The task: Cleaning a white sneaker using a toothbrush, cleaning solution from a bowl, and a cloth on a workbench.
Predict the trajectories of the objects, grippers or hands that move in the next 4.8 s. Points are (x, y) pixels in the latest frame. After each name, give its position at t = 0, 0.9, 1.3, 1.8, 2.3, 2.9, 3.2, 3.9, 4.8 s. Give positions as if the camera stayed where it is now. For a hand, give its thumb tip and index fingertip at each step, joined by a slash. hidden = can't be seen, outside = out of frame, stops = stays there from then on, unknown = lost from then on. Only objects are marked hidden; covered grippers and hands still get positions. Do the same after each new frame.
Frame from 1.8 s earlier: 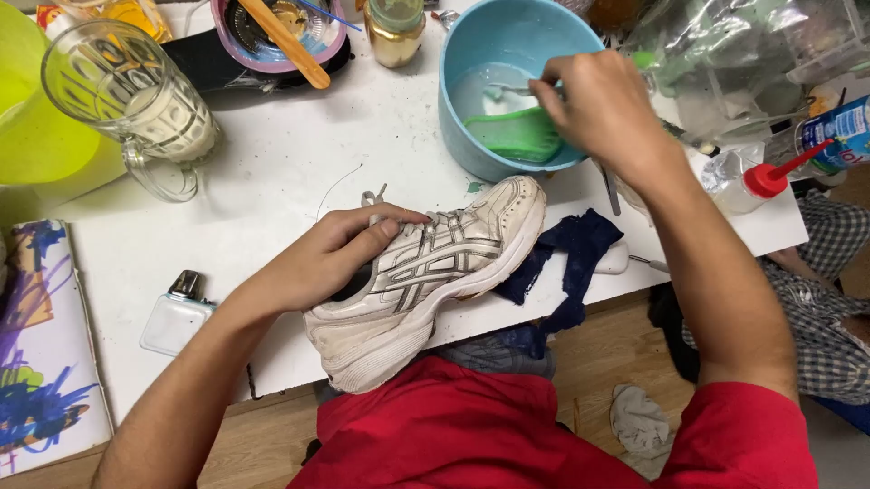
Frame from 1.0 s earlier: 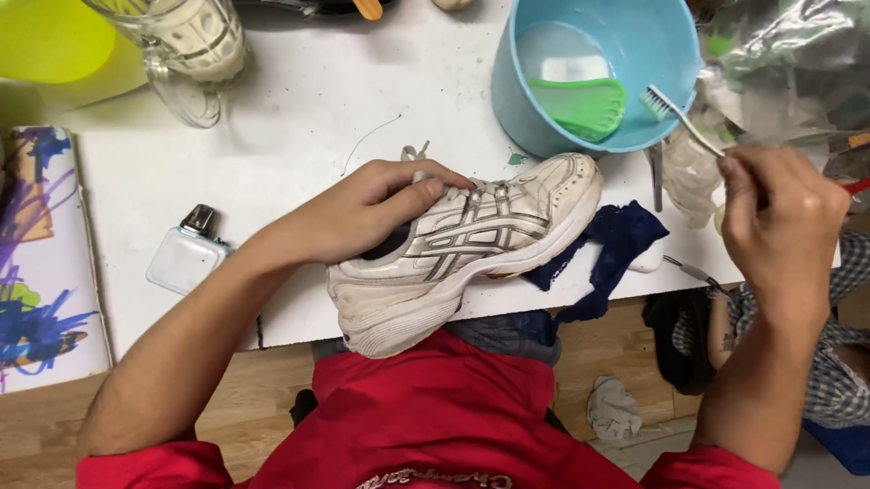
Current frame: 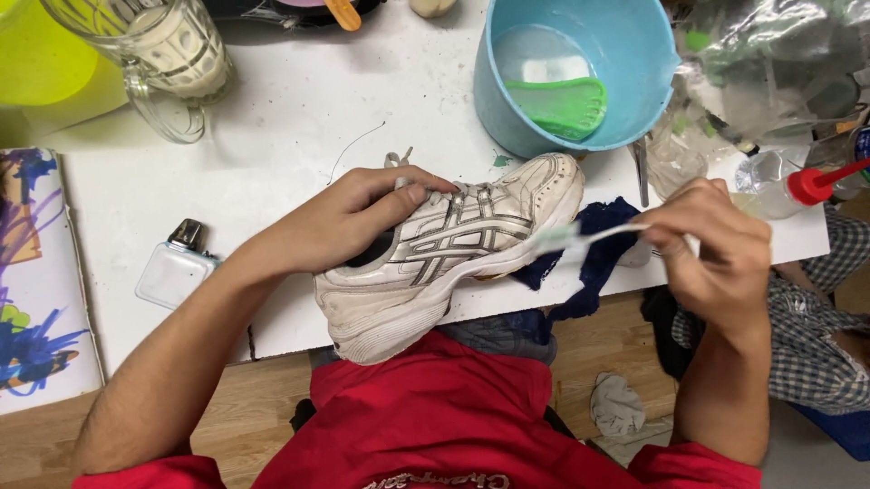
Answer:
white toothbrush: (618, 230) (625, 204) (641, 197) (588, 236) (609, 225) (550, 257) (563, 254) (601, 219) (564, 237)
right hand: (650, 229)/(638, 222) (630, 194)/(652, 173) (642, 188)/(669, 176) (575, 232)/(584, 218) (618, 224)/(635, 207) (559, 254)/(563, 250) (572, 251)/(584, 254) (631, 212)/(615, 215) (581, 226)/(577, 238)

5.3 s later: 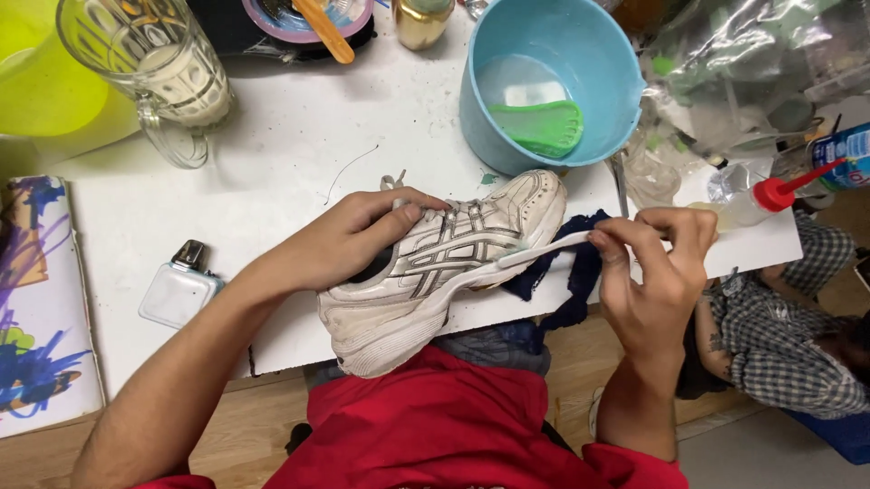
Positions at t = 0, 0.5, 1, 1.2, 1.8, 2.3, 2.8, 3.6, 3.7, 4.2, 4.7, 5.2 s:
white toothbrush: (587, 236) (575, 243) (516, 266) (562, 250) (492, 276) (512, 265) (511, 256) (470, 281) (500, 266) (549, 244) (548, 245) (522, 255)
right hand: (597, 224)/(600, 228) (588, 234)/(590, 238) (551, 262)/(518, 260) (579, 240)/(578, 247) (503, 265)/(501, 277) (536, 253)/(525, 270) (531, 245)/(528, 266) (487, 272)/(479, 287) (523, 260)/(510, 278) (563, 233)/(554, 250) (569, 243)/(556, 255) (541, 255)/(530, 268)

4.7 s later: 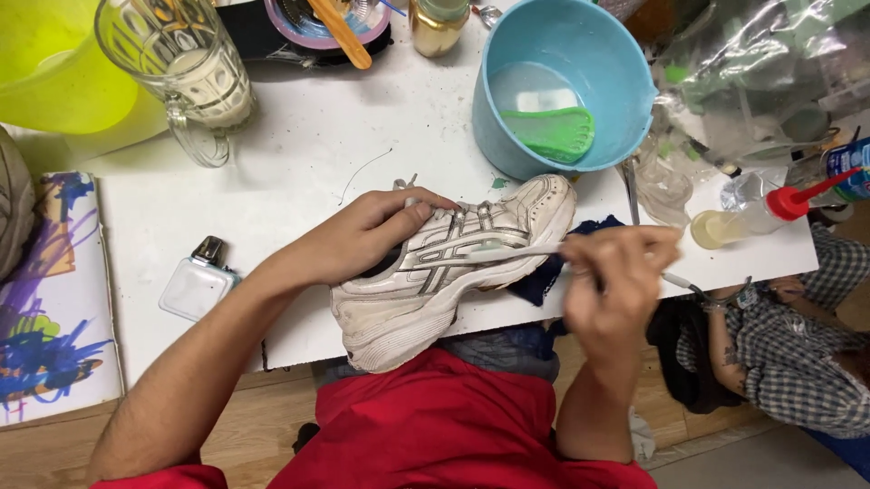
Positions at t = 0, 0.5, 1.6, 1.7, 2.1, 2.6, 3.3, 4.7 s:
white toothbrush: (557, 249) (532, 258) (607, 227) (567, 236) (537, 267) (510, 279) (549, 266) (596, 260)
right hand: (578, 247)/(565, 258) (551, 257)/(539, 270) (625, 217)/(616, 234) (591, 237)/(572, 251) (559, 259)/(547, 276) (523, 272)/(518, 283) (568, 260)/(552, 276) (595, 253)/(619, 256)

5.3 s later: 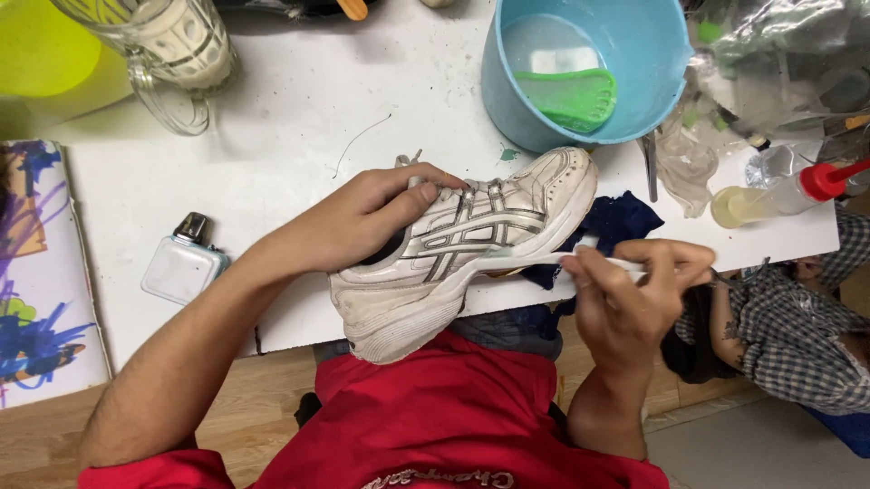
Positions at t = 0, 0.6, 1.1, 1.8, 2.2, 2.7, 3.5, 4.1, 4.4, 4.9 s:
white toothbrush: (563, 258) (624, 235) (570, 244) (571, 242) (569, 242) (619, 223) (591, 240) (526, 262) (550, 251) (513, 270)
right hand: (562, 260)/(580, 256) (627, 226)/(647, 225) (562, 237)/(576, 229) (573, 234)/(581, 233) (569, 233)/(580, 234) (632, 210)/(638, 214) (595, 229)/(614, 234) (524, 257)/(541, 260) (554, 240)/(564, 253) (504, 268)/(519, 264)

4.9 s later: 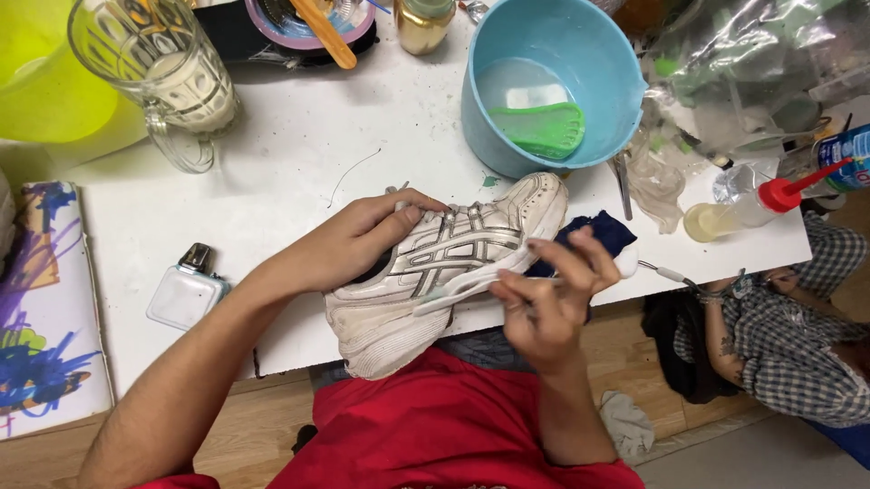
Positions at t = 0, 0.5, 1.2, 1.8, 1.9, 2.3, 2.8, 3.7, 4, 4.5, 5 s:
white toothbrush: (496, 284) (500, 281) (550, 256) (478, 285) (522, 270) (500, 275) (531, 260) (493, 271) (458, 286) (455, 282) (390, 329)
right hand: (488, 283)/(502, 279) (495, 274)/(510, 279) (546, 251)/(550, 259) (474, 281)/(486, 287) (526, 255)/(532, 269) (505, 266)/(509, 274) (533, 252)/(555, 264) (496, 252)/(518, 266) (450, 270)/(490, 283) (429, 267)/(482, 282) (379, 334)/(401, 348)

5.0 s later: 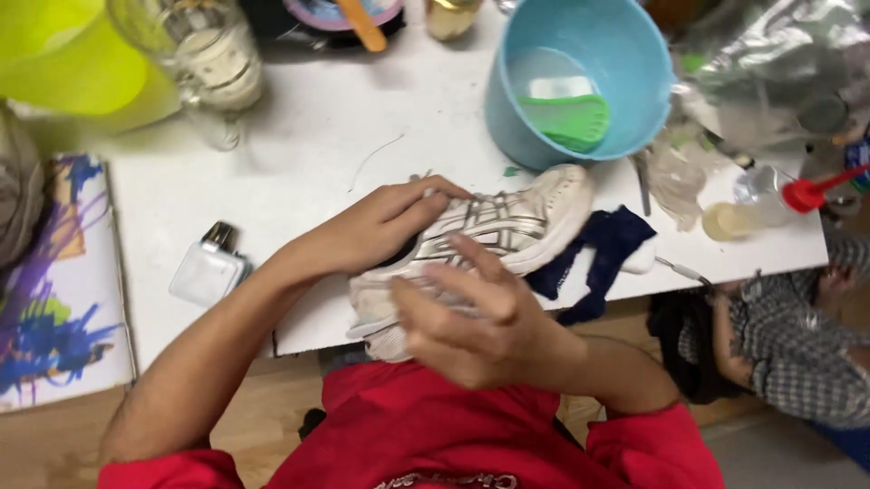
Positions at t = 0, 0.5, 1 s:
white toothbrush: (415, 310) (456, 293) (510, 268)
left hand: (444, 197)/(472, 199) (452, 213)/(472, 205) (449, 226)/(461, 196)
right hand: (405, 314)/(424, 329) (440, 293)/(482, 281) (505, 261)/(526, 244)

